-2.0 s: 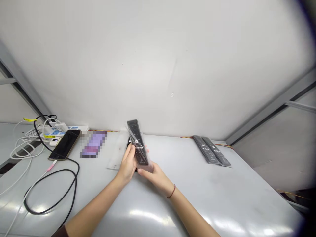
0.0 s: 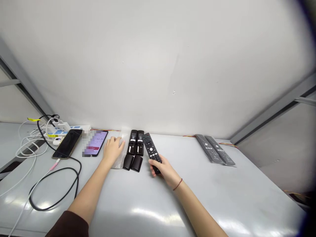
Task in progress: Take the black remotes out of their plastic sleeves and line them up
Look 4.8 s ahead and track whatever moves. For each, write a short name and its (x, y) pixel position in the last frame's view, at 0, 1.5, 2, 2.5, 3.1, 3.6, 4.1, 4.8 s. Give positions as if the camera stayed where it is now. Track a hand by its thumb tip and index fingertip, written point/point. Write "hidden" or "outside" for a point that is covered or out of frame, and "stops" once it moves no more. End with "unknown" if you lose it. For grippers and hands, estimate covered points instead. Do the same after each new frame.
black remote control: (153, 153) (147, 156) (147, 156) (145, 158) (147, 150) (146, 147) (154, 161) (159, 167)
black battery cover: hidden hidden hidden hidden (151, 159) (151, 161) (172, 154) (169, 159)
left hand: (123, 142)/(121, 138) (133, 169)/(134, 159) (135, 168)/(136, 160) (136, 142)/(145, 144) (146, 149)/(149, 153) (148, 150)/(151, 148) (156, 156)/(152, 149) (164, 190)/(159, 186)
right hand: (148, 160)/(152, 160) (144, 163)/(145, 160) (144, 163)/(145, 162) (147, 157)/(142, 164) (146, 159)/(150, 158) (150, 154)/(148, 158) (166, 151)/(167, 150) (167, 152)/(168, 149)

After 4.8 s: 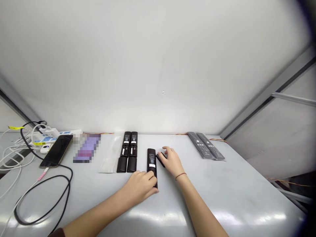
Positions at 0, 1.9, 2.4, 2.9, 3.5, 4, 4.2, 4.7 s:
black remote control: (152, 167) (141, 146) stops
black remote control: (199, 145) (199, 145) (200, 146) (184, 147) (132, 148) (130, 159) (133, 162) (161, 147)
clear plastic sleeve: (200, 147) (200, 147) (200, 147) (184, 150) (133, 153) (125, 146) (107, 137) (106, 155)
black battery cover: (161, 159) (140, 163) stops
right hand: (160, 152)/(162, 148) (145, 172)/(139, 161) (197, 149)/(203, 144) (180, 148)/(184, 148) (132, 174)/(134, 165) (130, 179)/(132, 171) (138, 178)/(138, 166) (157, 153)/(162, 155)

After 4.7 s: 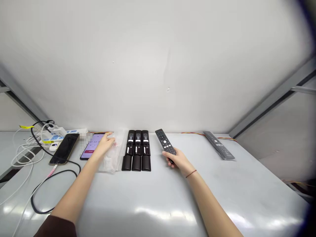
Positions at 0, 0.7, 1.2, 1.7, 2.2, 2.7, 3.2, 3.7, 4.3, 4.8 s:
black remote control: (166, 145) (165, 146) (153, 150) (148, 146) (150, 147) (154, 150) (165, 168) (164, 167) (154, 143) (154, 144)
black battery cover: hidden hidden hidden (154, 158) (156, 160) (171, 156) (176, 156) (175, 156) (169, 156) (167, 158)
left hand: (115, 138)/(113, 133) (123, 143)/(124, 138) (147, 143)/(151, 143) (144, 146)/(151, 150) (151, 151)/(153, 150) (156, 152)/(156, 151) (168, 166)/(165, 155) (170, 189)/(166, 184) (159, 154)/(156, 153) (159, 157)/(156, 153)
right hand: (162, 152)/(167, 153) (161, 154)/(166, 154) (157, 149)/(153, 156) (148, 157)/(151, 154) (151, 155)/(153, 158) (166, 151)/(167, 154) (172, 151)/(174, 154) (172, 152)/(175, 149) (168, 158)/(166, 150) (168, 165)/(163, 153)

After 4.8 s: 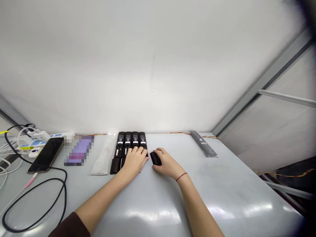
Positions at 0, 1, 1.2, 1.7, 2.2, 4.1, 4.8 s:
black remote control: (203, 144) (203, 144) (203, 144) (202, 147) (147, 155) (141, 175) (140, 176)
clear plastic sleeve: (204, 145) (204, 145) (204, 145) (203, 148) (148, 158) (103, 151) (102, 155)
black battery cover: (156, 159) (145, 164) stops
left hand: (148, 158)/(146, 154) (135, 171)/(135, 160) (135, 170)/(135, 160) (136, 171)/(135, 158) (140, 152)/(148, 153) (103, 143)/(102, 136) unknown
right hand: (156, 166)/(152, 154) (148, 171)/(143, 160) (151, 161)/(151, 154) (200, 155)/(205, 150) (144, 166)/(142, 162) (134, 173)/(138, 172) (134, 173)/(137, 172)

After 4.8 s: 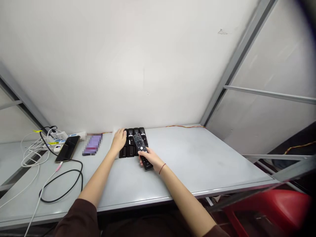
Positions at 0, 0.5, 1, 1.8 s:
black remote control: (143, 151) (135, 146) (137, 142) (158, 153)
black battery cover: hidden hidden (142, 152) (173, 149)
right hand: (138, 152)/(140, 152) (138, 149)/(136, 153) (139, 147)/(139, 149) (168, 147)/(169, 146)

